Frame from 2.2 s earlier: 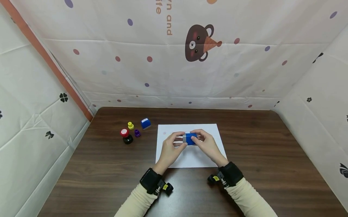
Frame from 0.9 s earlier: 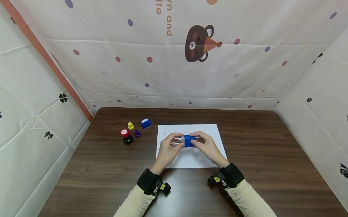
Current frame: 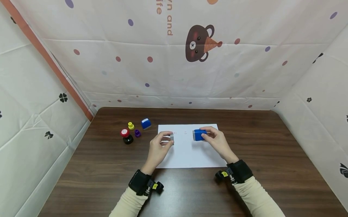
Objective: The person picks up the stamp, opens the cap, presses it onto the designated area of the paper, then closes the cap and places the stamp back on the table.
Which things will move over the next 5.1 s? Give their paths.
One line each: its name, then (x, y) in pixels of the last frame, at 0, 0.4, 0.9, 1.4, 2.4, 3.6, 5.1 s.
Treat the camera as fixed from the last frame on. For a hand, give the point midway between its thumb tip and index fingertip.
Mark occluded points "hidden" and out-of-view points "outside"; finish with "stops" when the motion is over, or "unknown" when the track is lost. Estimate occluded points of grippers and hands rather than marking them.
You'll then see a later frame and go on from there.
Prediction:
blue rectangular stamp: (200, 135) (205, 131) (210, 129) (211, 129) (209, 130) stops
right hand: (203, 133) (208, 129) (211, 127) (211, 128) (209, 130) stops

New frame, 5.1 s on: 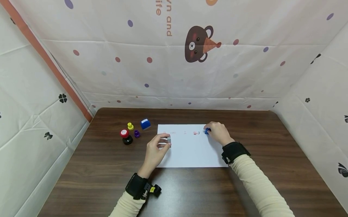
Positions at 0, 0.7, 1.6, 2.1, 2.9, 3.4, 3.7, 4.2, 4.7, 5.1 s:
blue rectangular stamp: (208, 131) (207, 130) (208, 130) (208, 129) (208, 127) (193, 138) (189, 140) (187, 142) stops
clear plastic stamp cap: (169, 140) (168, 140) (166, 141) (167, 140) (170, 139) (174, 140) (176, 142) (179, 142) stops
left hand: (171, 140) (170, 140) (168, 140) (168, 140) (171, 140) (176, 140) (178, 141) (181, 142) stops
right hand: (208, 130) (208, 130) (208, 129) (209, 128) (210, 125) (196, 136) (192, 138) (189, 140) stops

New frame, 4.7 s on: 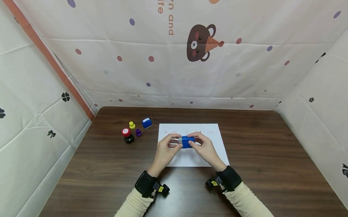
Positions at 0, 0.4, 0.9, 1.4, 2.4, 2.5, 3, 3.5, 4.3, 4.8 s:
blue rectangular stamp: (188, 142) (188, 143) (186, 142) (185, 143) (182, 143) (182, 143) (175, 141) (159, 134) (150, 133) (150, 133)
clear plastic stamp cap: (180, 142) (181, 142) (179, 142) (178, 145) hidden hidden (175, 147) (160, 140) (152, 138) (151, 137)
left hand: (183, 142) (183, 142) (181, 142) (182, 142) (183, 144) (182, 143) (176, 141) (160, 134) (151, 132) (150, 132)

